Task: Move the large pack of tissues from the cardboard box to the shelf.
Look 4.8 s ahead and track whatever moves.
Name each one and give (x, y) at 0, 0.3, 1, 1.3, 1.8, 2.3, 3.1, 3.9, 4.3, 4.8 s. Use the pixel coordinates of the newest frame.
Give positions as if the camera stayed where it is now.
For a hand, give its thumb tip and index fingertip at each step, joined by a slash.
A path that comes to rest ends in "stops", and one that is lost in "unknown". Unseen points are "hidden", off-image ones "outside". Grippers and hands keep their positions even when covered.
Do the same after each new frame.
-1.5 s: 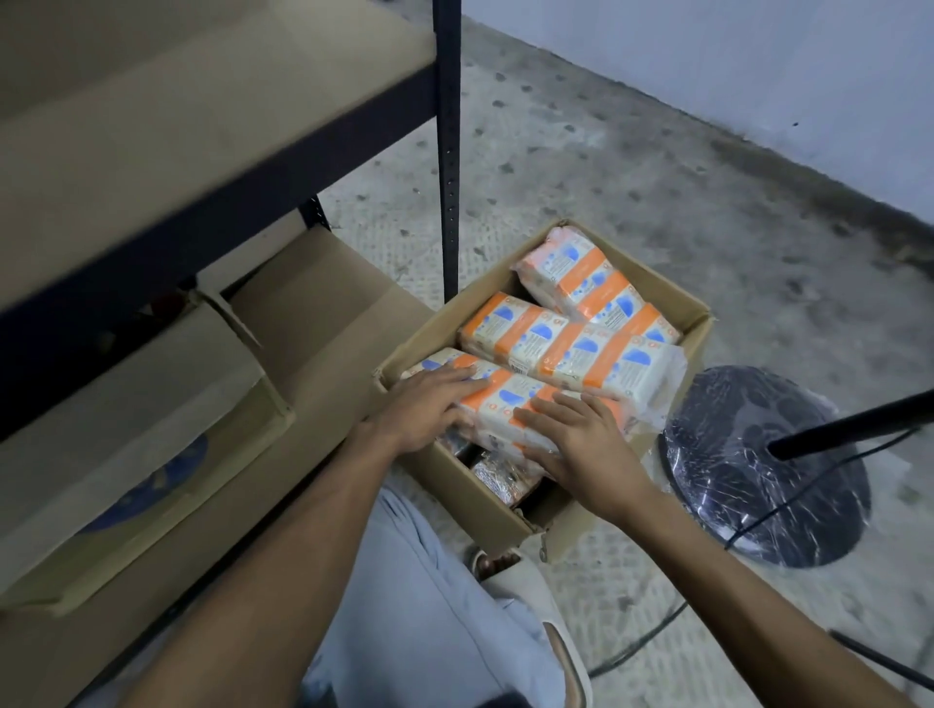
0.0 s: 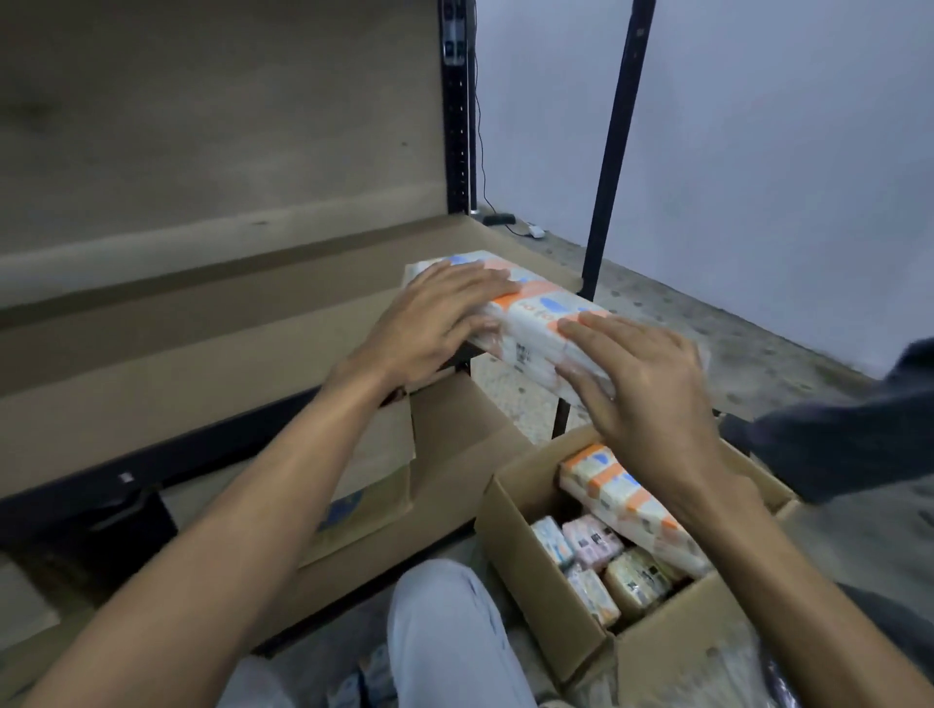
large orange-and-white tissue pack: (537, 321) (483, 307) (459, 266) (472, 247) (480, 230) (483, 223) (482, 223) (482, 233) stops
large orange-and-white tissue pack: (630, 504) (630, 504) (630, 504) (630, 504) (630, 504) (630, 504) (630, 504) (630, 504) (630, 504) (658, 497)
left hand: (494, 313)/(514, 279) (415, 307)/(408, 263) (397, 303)/(383, 288) (397, 299)/(384, 284) (398, 300)/(384, 283) (399, 301)/(385, 285) (399, 300)/(386, 284) (446, 314)/(444, 293) (577, 418)/(585, 389) (614, 508)/(621, 464)
right hand: (566, 362)/(566, 326) (476, 338)/(476, 311) (453, 284)/(459, 255) (465, 259)/(470, 233) (472, 239)/(476, 219) (472, 234)/(474, 217) (472, 239)/(473, 216) (525, 296)/(517, 271) (625, 430)/(622, 413) (650, 535)/(658, 489)

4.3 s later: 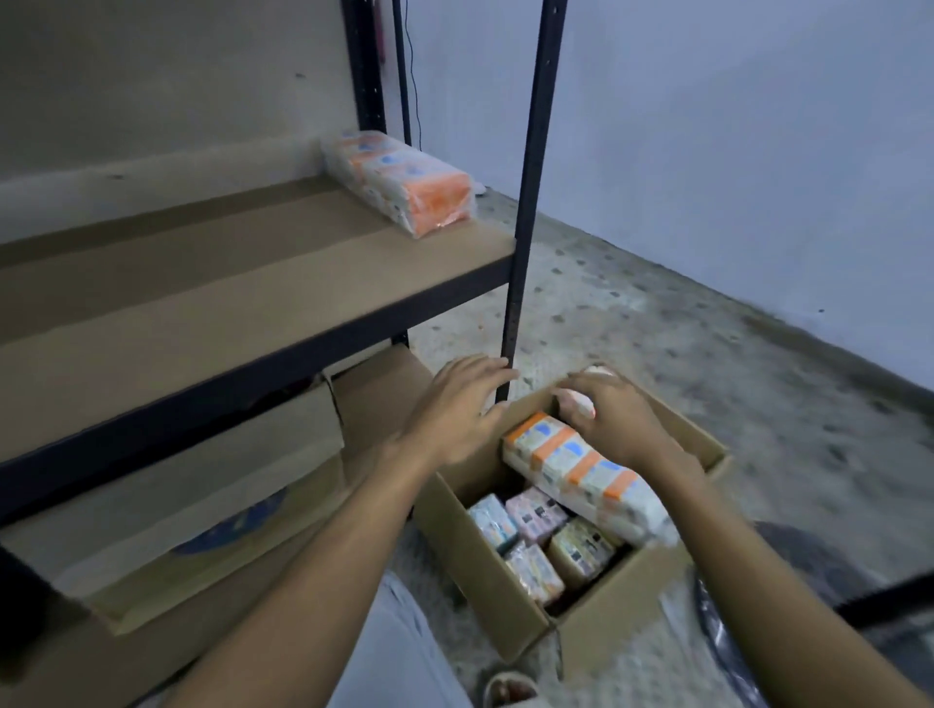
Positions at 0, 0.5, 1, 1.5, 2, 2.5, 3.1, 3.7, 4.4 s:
large orange-and-white tissue pack: (587, 476) (591, 477) (582, 481) (580, 470) (590, 435) (568, 330) (406, 278) (345, 237) (339, 234)
left hand: (510, 398)/(518, 364) (555, 483)/(562, 436) (552, 487)/(572, 440) (564, 461)/(567, 433) (555, 434)/(564, 395) (507, 360)/(520, 298) (341, 289)/(347, 232) (272, 286)/(251, 266) (274, 283)/(252, 265)
right hand: (562, 406)/(559, 386) (591, 507)/(599, 458) (602, 523)/(601, 478) (608, 503)/(610, 463) (615, 479)/(619, 432) (594, 415)/(602, 359) (406, 326)/(406, 275) (312, 276)/(327, 222) (331, 276)/(333, 225)

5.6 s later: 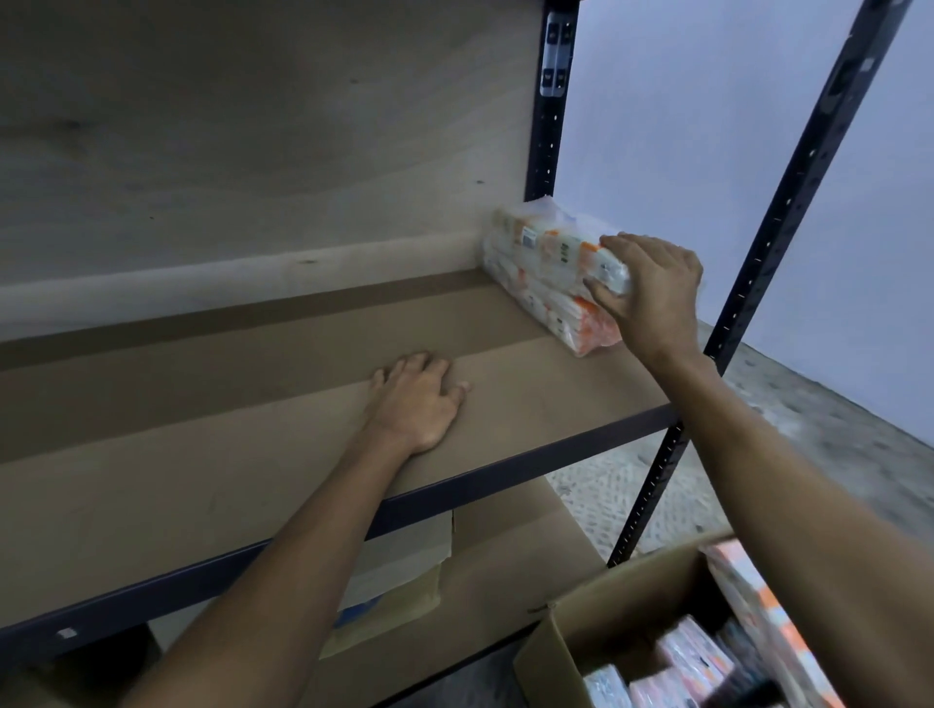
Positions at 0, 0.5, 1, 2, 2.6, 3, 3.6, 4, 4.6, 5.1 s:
large orange-and-white tissue pack: (771, 620) (771, 620) (771, 620) (771, 620) (771, 620) (771, 620) (771, 620) (771, 620) (807, 622) (805, 626)
left hand: (465, 377)/(448, 354) (465, 375)/(451, 352) (466, 376)/(450, 352) (466, 376)/(450, 351) (469, 386)/(461, 362) (537, 443)/(528, 407) (715, 637)/(716, 587) (762, 657)/(766, 604) (767, 633)/(805, 593) (788, 618)/(808, 593)
right hand: (585, 279)/(604, 241) (570, 262)/(577, 231) (564, 260)/(572, 236) (565, 253)/(571, 230) (575, 281)/(588, 235) (613, 354)/(618, 309) (762, 645)/(759, 593) (802, 706)/(831, 657) (781, 684)/(840, 619) (802, 661)/(844, 621)

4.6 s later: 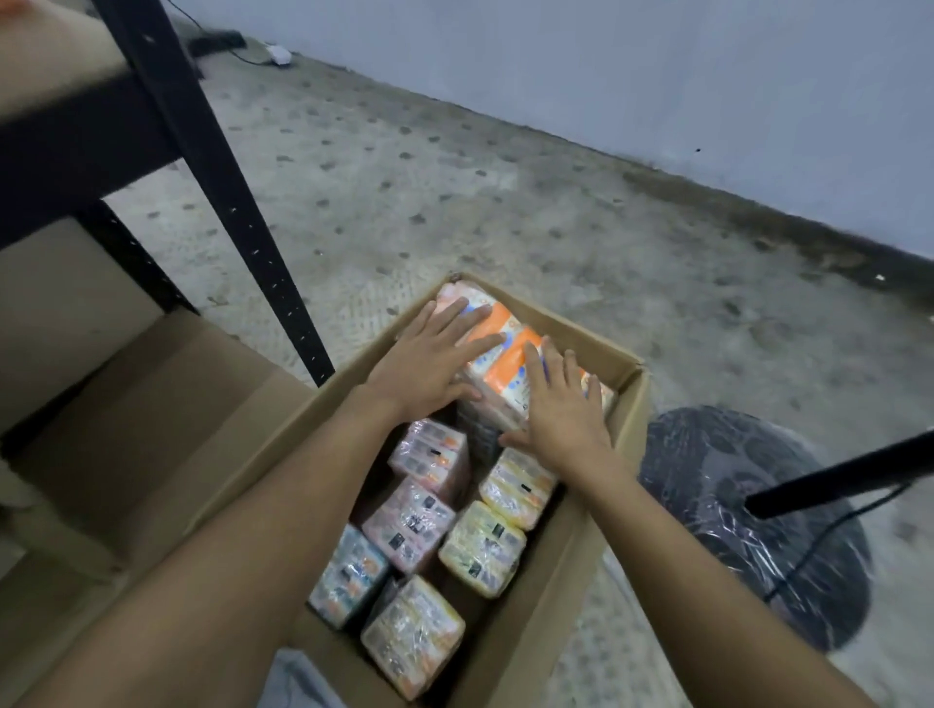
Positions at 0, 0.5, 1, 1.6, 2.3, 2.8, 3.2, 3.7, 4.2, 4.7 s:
large orange-and-white tissue pack: (514, 358) (506, 365) (466, 356) outside outside hidden outside outside hidden hidden
left hand: (478, 391)/(500, 332) (481, 368)/(497, 330) (420, 383)/(433, 316) unknown
right hand: (500, 431)/(533, 339) (501, 405)/(530, 341) (462, 443)/(486, 346) unknown

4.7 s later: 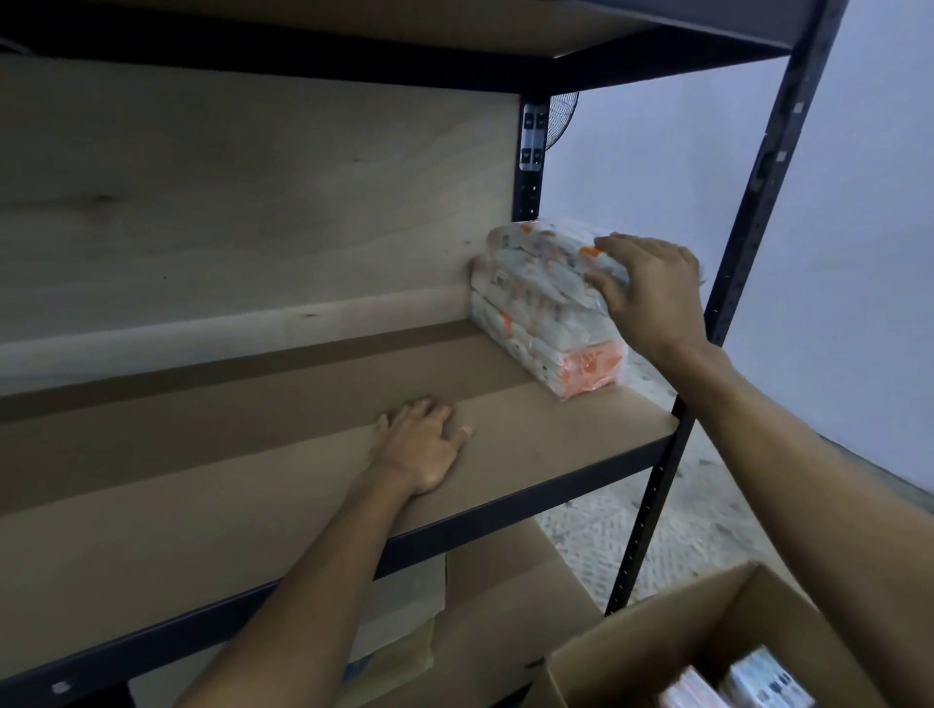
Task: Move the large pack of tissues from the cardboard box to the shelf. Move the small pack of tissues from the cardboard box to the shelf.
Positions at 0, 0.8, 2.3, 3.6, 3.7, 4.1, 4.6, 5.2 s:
large orange-and-white tissue pack: (572, 260) (544, 259) (549, 256) stops
left hand: (468, 422)/(453, 399) (469, 421)/(455, 396) (467, 422)/(453, 397) outside/(646, 665) outside/(642, 673) outside/(610, 707) outside/(587, 703) outside
right hand: (589, 269)/(597, 242) (541, 260)/(552, 230) (562, 282)/(573, 234) outside/(681, 666) outside/(668, 690) outside outside outside

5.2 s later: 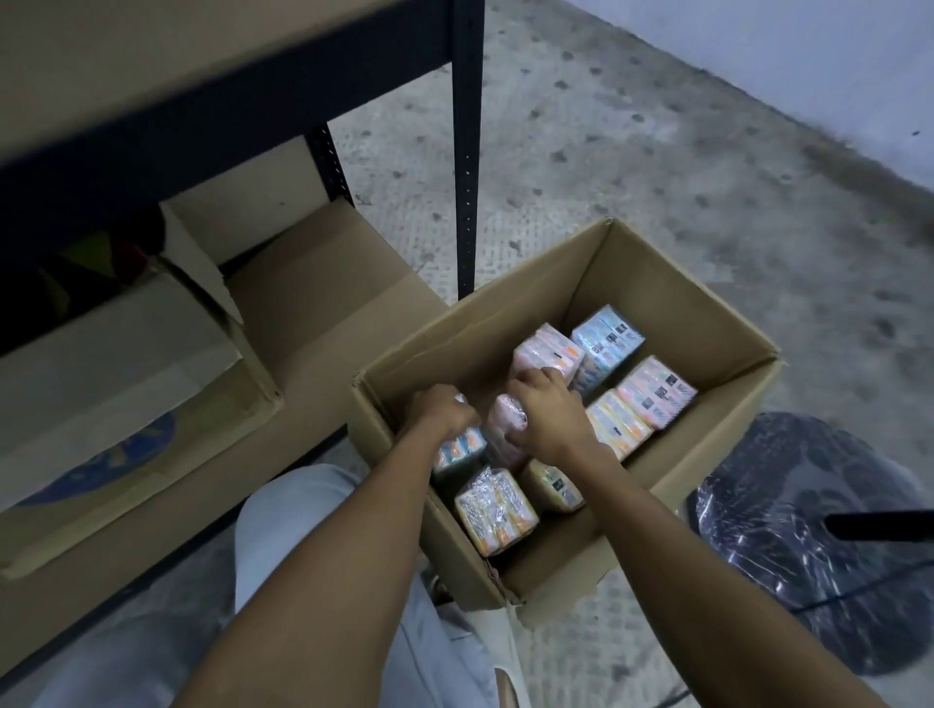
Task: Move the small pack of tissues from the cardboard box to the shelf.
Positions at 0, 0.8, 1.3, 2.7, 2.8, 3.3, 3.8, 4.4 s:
small blue tissue pack: (458, 447) (431, 451) (295, 506) hidden hidden hidden hidden outside
small pink tissue pack: (508, 428) (541, 425) (635, 355) outside outside outside outside outside
left hand: (482, 416)/(463, 412) (461, 386)/(452, 349) (364, 299)/(356, 208) unknown
right hand: (510, 428)/(506, 388) (548, 408)/(547, 338) (652, 330)/(690, 181) outside outside outside outside outside

